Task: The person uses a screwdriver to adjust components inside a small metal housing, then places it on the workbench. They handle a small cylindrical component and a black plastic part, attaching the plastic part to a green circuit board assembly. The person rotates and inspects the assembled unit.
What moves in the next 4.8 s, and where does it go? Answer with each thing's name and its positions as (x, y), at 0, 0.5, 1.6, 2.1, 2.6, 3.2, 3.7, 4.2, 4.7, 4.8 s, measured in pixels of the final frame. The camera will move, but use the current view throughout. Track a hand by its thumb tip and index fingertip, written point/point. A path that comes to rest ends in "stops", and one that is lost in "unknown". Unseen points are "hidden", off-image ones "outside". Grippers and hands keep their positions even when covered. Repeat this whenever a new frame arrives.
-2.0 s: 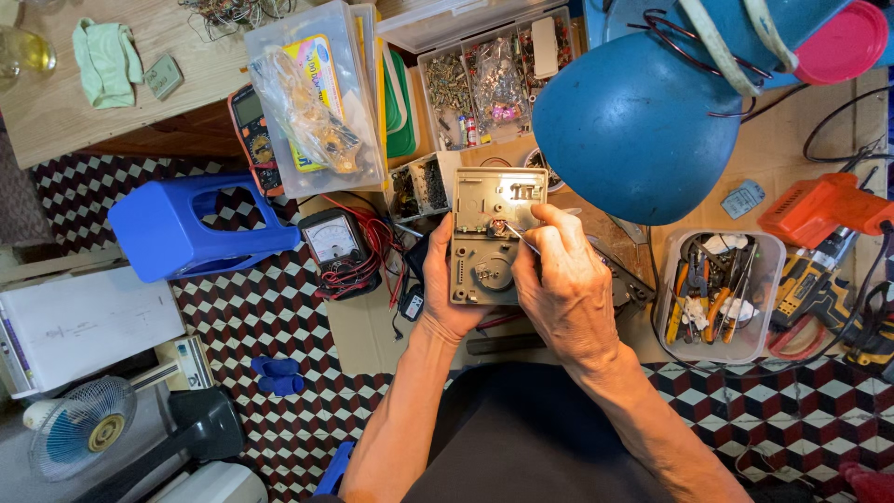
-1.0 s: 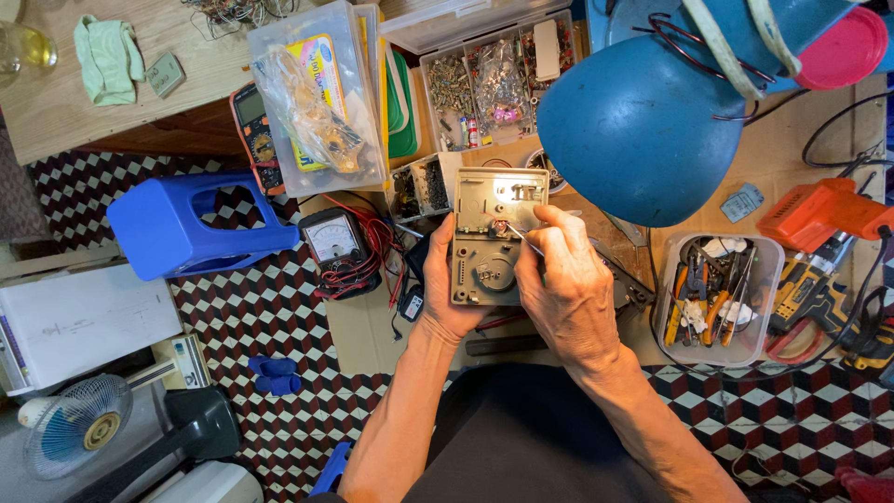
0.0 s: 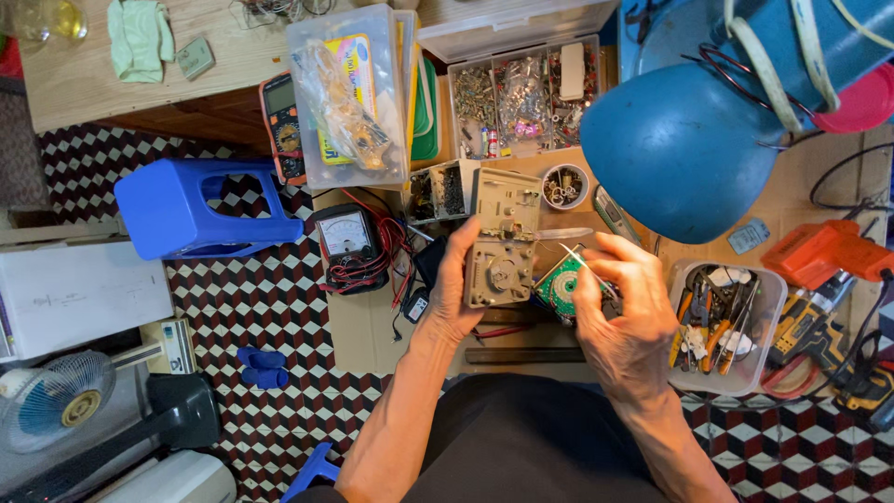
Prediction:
beige analog multimeter front housing: (503, 239) (465, 236) (473, 240) (496, 254) (493, 255) (494, 255) (502, 257) stops
thin white pick tool: (584, 265) (597, 288) (593, 291) (536, 265) (526, 268) (526, 268) (532, 272) stops
left hand: (471, 219)/(511, 213) (501, 257)/(425, 189) (513, 260)/(428, 192) (442, 230)/(503, 228) (443, 227)/(501, 223) (445, 229)/(498, 225) (454, 233)/(506, 232) stops
right hand: (587, 269)/(595, 263) (599, 292)/(605, 281) (584, 288)/(590, 278) (540, 270)/(550, 266) (527, 269)/(536, 258) (526, 270)/(532, 262) (527, 275)/(540, 267) stops

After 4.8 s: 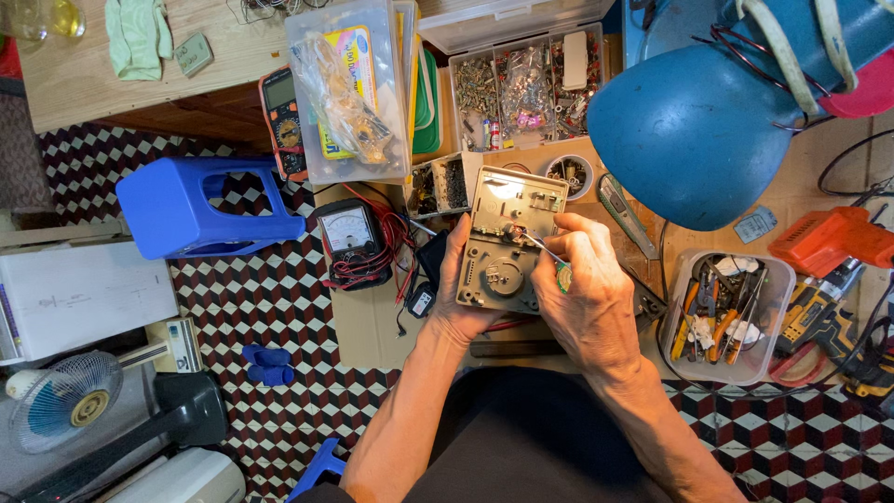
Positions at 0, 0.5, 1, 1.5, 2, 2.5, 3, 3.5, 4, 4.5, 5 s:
beige analog multimeter front housing: (511, 240) (519, 240) (527, 238) (548, 232) (558, 241) (557, 242) (526, 237) (505, 231) (505, 237) (498, 243) (495, 247)
thin white pick tool: (546, 249) (553, 247) (564, 244) hidden hidden hidden hidden hidden (562, 259) (590, 224) (603, 267)
left hand: (463, 217)/(513, 217) (471, 218)/(521, 214) (499, 228)/(538, 215) (574, 257)/(516, 184) (607, 284)/(520, 177) (603, 288)/(518, 177) (572, 278)/(488, 178) (544, 269)/(474, 178) (541, 276)/(474, 188) (530, 275)/(473, 192) (532, 280)/(463, 198)
right hand: (542, 254)/(555, 244) (552, 254)/(563, 242) (563, 251)/(567, 236) (573, 259)/(575, 247) (574, 268)/(576, 249) (571, 269)/(571, 263) (582, 299)/(581, 292) (587, 292)/(582, 287) (564, 273)/(569, 265) (585, 236)/(573, 235) (602, 284)/(593, 274)

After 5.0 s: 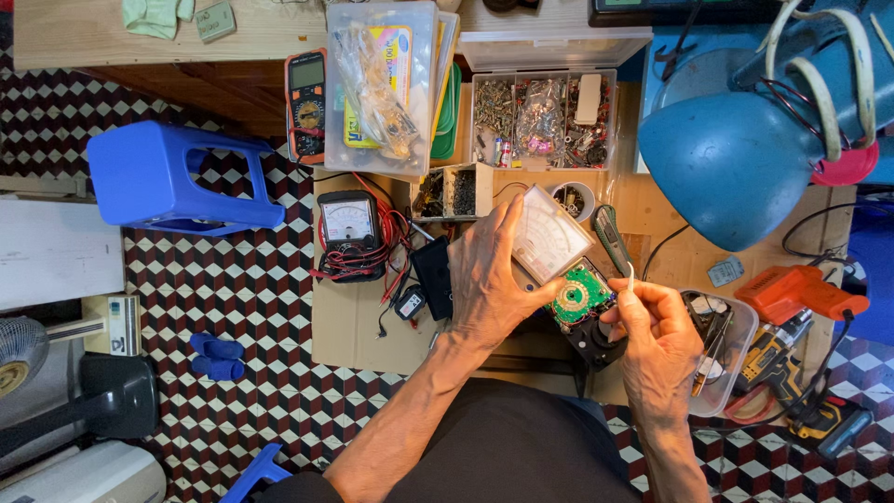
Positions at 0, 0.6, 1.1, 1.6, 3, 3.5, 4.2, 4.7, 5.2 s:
beige analog multimeter front housing: (534, 251) (515, 258) (523, 260) (533, 254) stops
thin white pick tool: (630, 279) (649, 308) (590, 275) (575, 262) stops
left hand: (560, 287)/(514, 201) (466, 221)/(550, 223) (477, 221)/(552, 223) (490, 220)/(537, 223) (495, 223)/(541, 229) stops
right hand: (629, 294)/(618, 286) (647, 322)/(636, 314) (595, 294)/(597, 284) (576, 268)/(586, 260) stops

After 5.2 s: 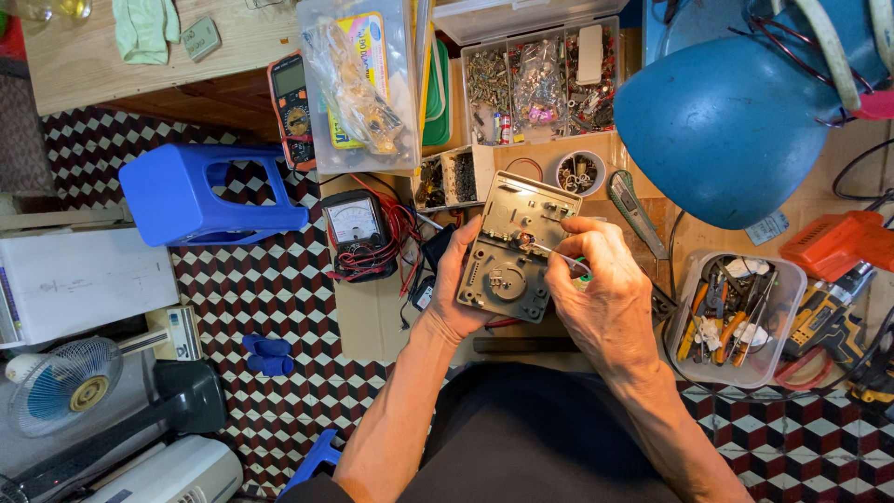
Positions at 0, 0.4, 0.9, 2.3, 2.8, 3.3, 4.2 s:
beige analog multimeter front housing: (518, 246) (517, 247) (516, 247) (520, 251) (523, 250) (565, 226) (588, 225)
thin white pick tool: (559, 256) (556, 257) (552, 256) (548, 252) (559, 248) (622, 219) (693, 239)
left hand: (474, 219)/(521, 222) (474, 219)/(520, 222) (474, 219)/(519, 222) (479, 221)/(523, 224) (482, 219)/(522, 221) (529, 194)/(575, 195) (549, 188)/(598, 188)
right hand: (554, 256)/(565, 250) (549, 259)/(560, 254) (546, 258)/(559, 250) (548, 258)/(560, 249) (555, 251)/(562, 235) (617, 223)/(627, 214) (684, 244)/(698, 216)

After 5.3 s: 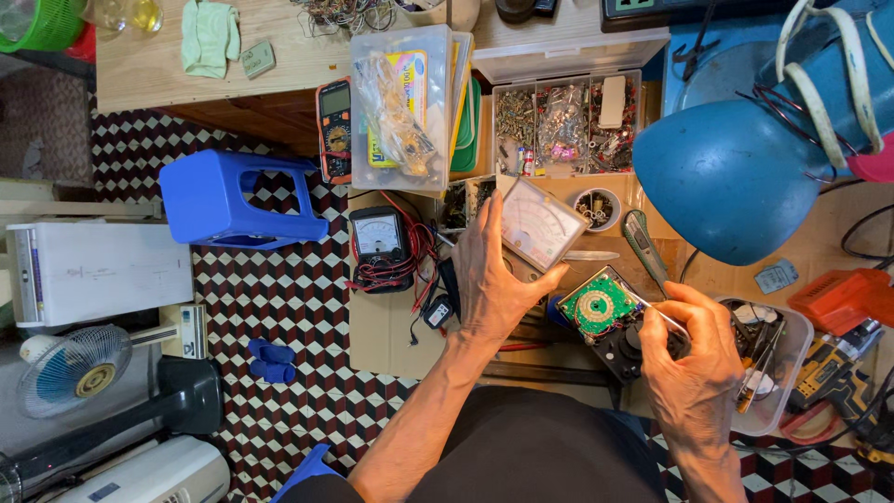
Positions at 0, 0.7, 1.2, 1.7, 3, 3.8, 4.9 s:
beige analog multimeter front housing: (525, 243) (526, 254) (524, 267) (493, 285) (462, 368) (453, 357) (427, 348)
thin white pick tool: (657, 313) (662, 323) (661, 332) (671, 350) (660, 485) (647, 482) (607, 427)
left hand: (562, 271)/(493, 194) (556, 286)/(498, 205) (552, 297)/(500, 217) (484, 276)/(505, 249) (419, 329)/(498, 354) (411, 330)/(474, 329) (385, 328)/(444, 324)
right hand: (654, 314)/(663, 306) (643, 326)/(652, 320) (639, 340)/(647, 334) (625, 383)/(635, 377) outside outside outside/(543, 494)

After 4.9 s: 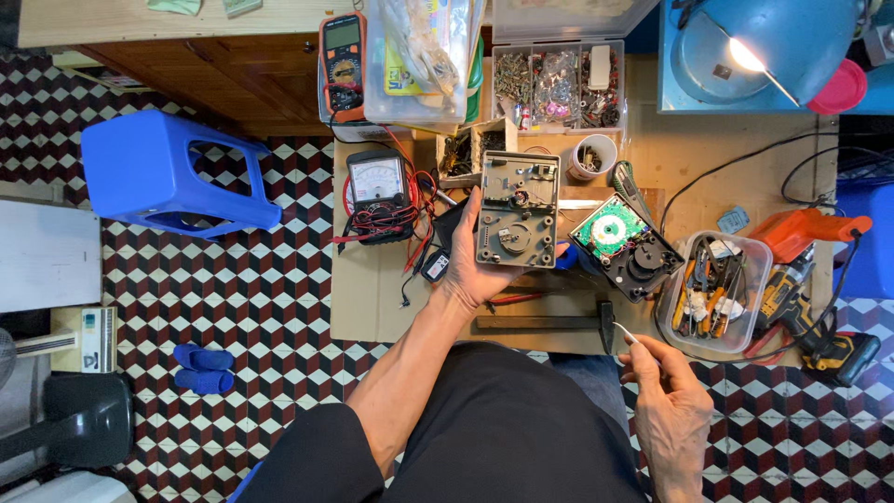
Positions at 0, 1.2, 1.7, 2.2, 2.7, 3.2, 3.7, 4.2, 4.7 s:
beige analog multimeter front housing: (517, 210) (594, 250) (517, 229) (449, 221) (533, 233) (579, 234) (579, 243) (582, 237) (397, 288)
thin white pick tool: (629, 335) (674, 166) (669, 153) stops
left hand: (475, 188)/(533, 185) (548, 249)/(591, 216) (470, 231)/(513, 202) (404, 222)/(442, 204) (479, 216)/(523, 209) (538, 216)/(584, 217) (538, 221)/(574, 229) (545, 219)/(576, 223) (366, 286)/(393, 274)
right hand: (640, 350)/(633, 341) (748, 154)/(736, 157) (783, 173)/(778, 164) (687, 250)/(681, 234) (546, 298)/(606, 228) (553, 289)/(630, 221) (578, 284)/(627, 236) (591, 266)/(605, 241) (552, 301)/(565, 276)

